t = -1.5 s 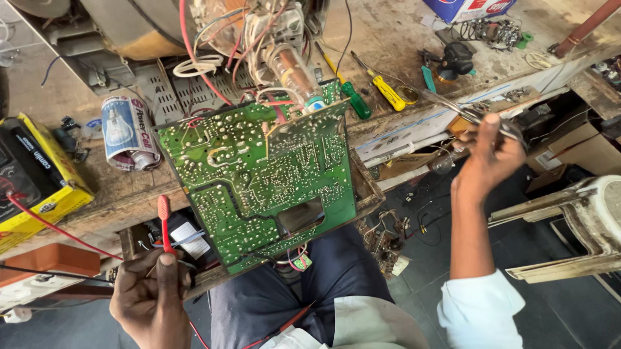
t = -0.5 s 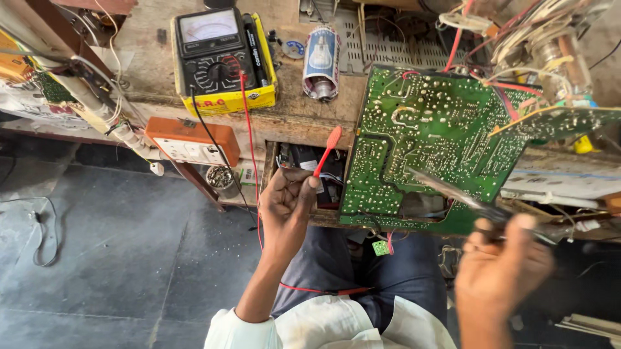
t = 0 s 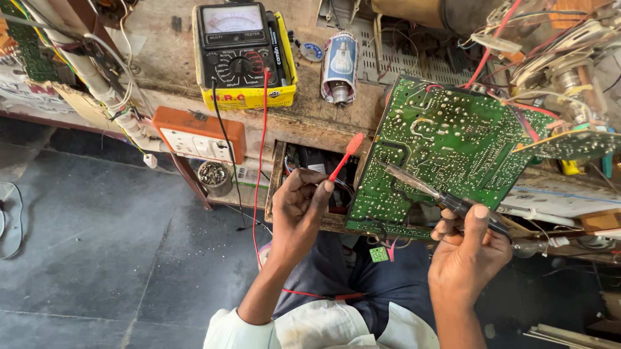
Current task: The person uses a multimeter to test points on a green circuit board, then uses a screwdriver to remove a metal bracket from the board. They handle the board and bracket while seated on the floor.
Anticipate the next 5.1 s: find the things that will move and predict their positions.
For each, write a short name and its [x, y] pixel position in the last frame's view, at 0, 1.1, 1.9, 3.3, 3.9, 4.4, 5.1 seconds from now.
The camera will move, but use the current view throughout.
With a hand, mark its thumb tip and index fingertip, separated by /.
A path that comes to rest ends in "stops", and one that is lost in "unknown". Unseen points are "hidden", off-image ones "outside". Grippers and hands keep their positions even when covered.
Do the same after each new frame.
red toothbrush: [338, 171] [340, 178] [327, 174] [346, 178] [322, 179] [319, 164] [343, 168]
soldering iron: [446, 200] [493, 204] [437, 204] [467, 202] [455, 216] [405, 228] [403, 230]
left hand: [330, 185]/[327, 183] [330, 183]/[324, 183] [320, 187]/[319, 186] [334, 192]/[331, 189] [314, 195]/[311, 195] [321, 188]/[317, 181] [358, 193]/[346, 175]
right hand: [482, 208]/[464, 207] [525, 214]/[504, 223] [468, 217]/[451, 212] [499, 225]/[470, 223] [481, 237]/[471, 224] [403, 254]/[419, 243] [396, 254]/[409, 244]

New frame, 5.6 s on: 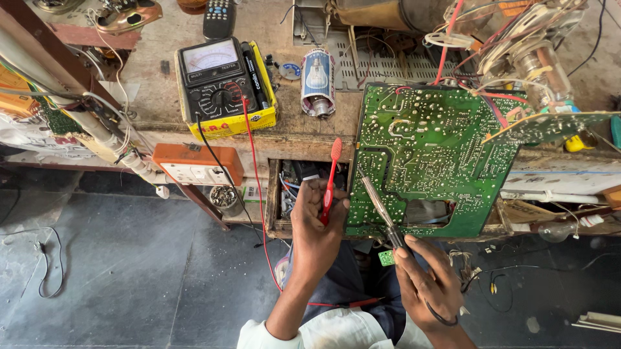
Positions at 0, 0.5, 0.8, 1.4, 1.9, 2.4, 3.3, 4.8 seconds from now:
red toothbrush: [331, 179] [328, 179] [327, 178] [328, 177] [327, 178] [332, 175] [293, 179] [325, 192]
soldering iron: [394, 234] [425, 233] [414, 230] [430, 202] [432, 195] [436, 189] [464, 188] [493, 184]
left hand: [346, 201]/[333, 189] [345, 201]/[332, 189] [345, 200]/[332, 188] [345, 201]/[331, 189] [342, 202]/[330, 190] [324, 180]/[324, 176] [287, 186]/[283, 191] [316, 188]/[306, 189]
right hand: [394, 259]/[400, 249] [429, 254]/[442, 241] [425, 250]/[435, 233] [464, 215]/[453, 205] [466, 199]/[457, 195] [469, 193]/[453, 197] [502, 192]/[487, 198] [524, 183]/[505, 197]

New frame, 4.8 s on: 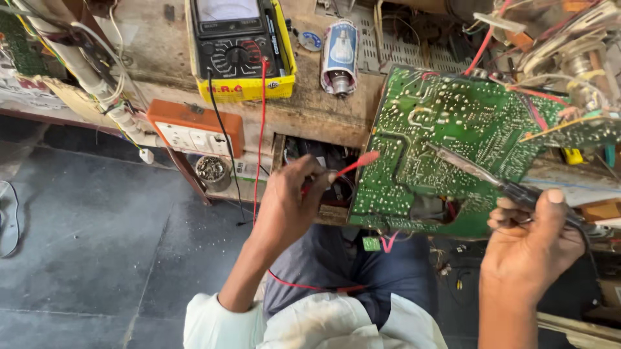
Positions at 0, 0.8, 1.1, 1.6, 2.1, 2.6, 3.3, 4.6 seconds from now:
red toothbrush: [340, 174] [334, 160] [340, 162] [323, 158] [324, 157] [340, 160] [353, 157] [338, 157]
soldering iron: [509, 188] [457, 181] [458, 181] [505, 183] [472, 192] [455, 195] [446, 199] [454, 199]
left hand: [331, 168]/[320, 167] [326, 165]/[321, 171] [333, 163]/[326, 169] [317, 158]/[306, 165] [315, 163]/[310, 172] [330, 166]/[326, 175] [345, 160]/[338, 164] [328, 164]/[322, 174]
right hand: [543, 191]/[519, 202] [496, 182]/[480, 183] [496, 180]/[476, 186] [545, 186]/[524, 197] [515, 199]/[492, 199] [495, 208]/[474, 200] [477, 213]/[460, 205] [497, 210]/[471, 205]

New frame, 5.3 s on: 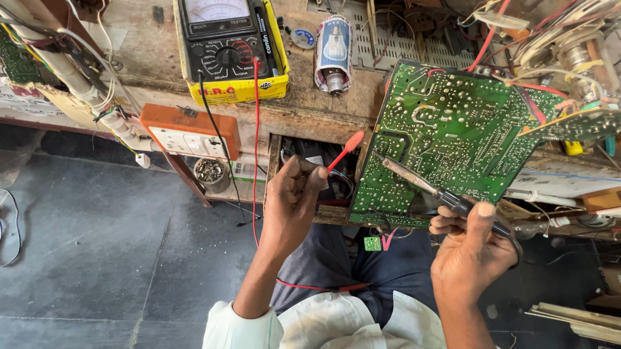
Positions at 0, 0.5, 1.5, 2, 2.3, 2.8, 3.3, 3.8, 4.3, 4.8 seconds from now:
soldering iron: [444, 197] [442, 197] [564, 235] outside [560, 211] [440, 241] [408, 236] [405, 235] [415, 238] [412, 235]
left hand: [324, 170]/[319, 180] [334, 165]/[326, 165] [347, 174]/[339, 165] [357, 172]/[348, 161] [356, 170]/[351, 161] [361, 172]/[357, 165] [367, 175]/[362, 171] stops
right hand: [487, 205]/[464, 201] [489, 211]/[468, 208] [591, 254]/[570, 246] outside unknown

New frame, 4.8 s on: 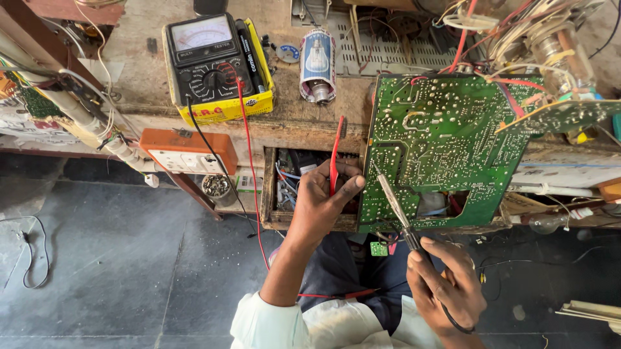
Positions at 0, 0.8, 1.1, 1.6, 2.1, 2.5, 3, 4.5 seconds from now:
red toothbrush: [334, 169] [333, 170] [334, 170] [336, 169] [335, 169] [334, 169] [333, 167] [322, 156]
soldering iron: [411, 238] [432, 238] [422, 236] [416, 236] [406, 236] [414, 232] [430, 221] [456, 198]
large green circuit board: [443, 152] [441, 153] [442, 153] [444, 154] [440, 155] [433, 156] [432, 153] [402, 156]
left hand: [363, 179]/[359, 173] [362, 180]/[359, 173] [363, 181]/[359, 176] [365, 180]/[360, 176] [365, 180]/[359, 174] [365, 180]/[360, 173] [362, 178]/[358, 172] [320, 165]/[333, 153]
right hand: [410, 256]/[415, 251] [435, 259]/[448, 251] [423, 255]/[436, 245] [417, 255]/[427, 246] [406, 257]/[415, 248] [412, 256]/[428, 242] [437, 239]/[459, 223] [495, 201]/[476, 208]

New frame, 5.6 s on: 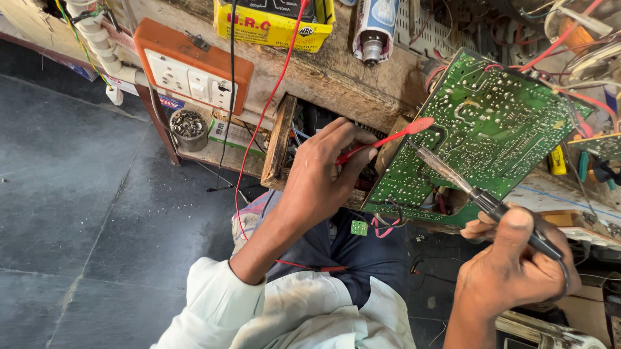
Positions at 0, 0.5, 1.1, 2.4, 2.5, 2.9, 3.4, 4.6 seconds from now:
red toothbrush: [378, 143] [375, 157] [342, 144] [374, 133] [373, 134] [374, 134] [370, 141] [373, 142]
soldering iron: [482, 199] [543, 212] [466, 219] [431, 230] [432, 231] [470, 238] [480, 216] [469, 208]
large green circuit board: [474, 143] [474, 143] [474, 143] [507, 155] [506, 155] [507, 156] [479, 160] [482, 148]
left hand: [369, 153]/[368, 143] [358, 165]/[355, 162] [338, 158]/[334, 152] [395, 167]/[384, 146] [395, 167]/[383, 147] [396, 168]/[385, 147] [382, 129]/[375, 146] [384, 123]/[397, 131]
right hand: [516, 214]/[495, 216] [589, 237]/[551, 239] [495, 239]/[484, 230] [426, 250]/[442, 246] [427, 250]/[443, 247] [465, 255]/[488, 252] [512, 235]/[495, 232] [495, 223]/[481, 220]

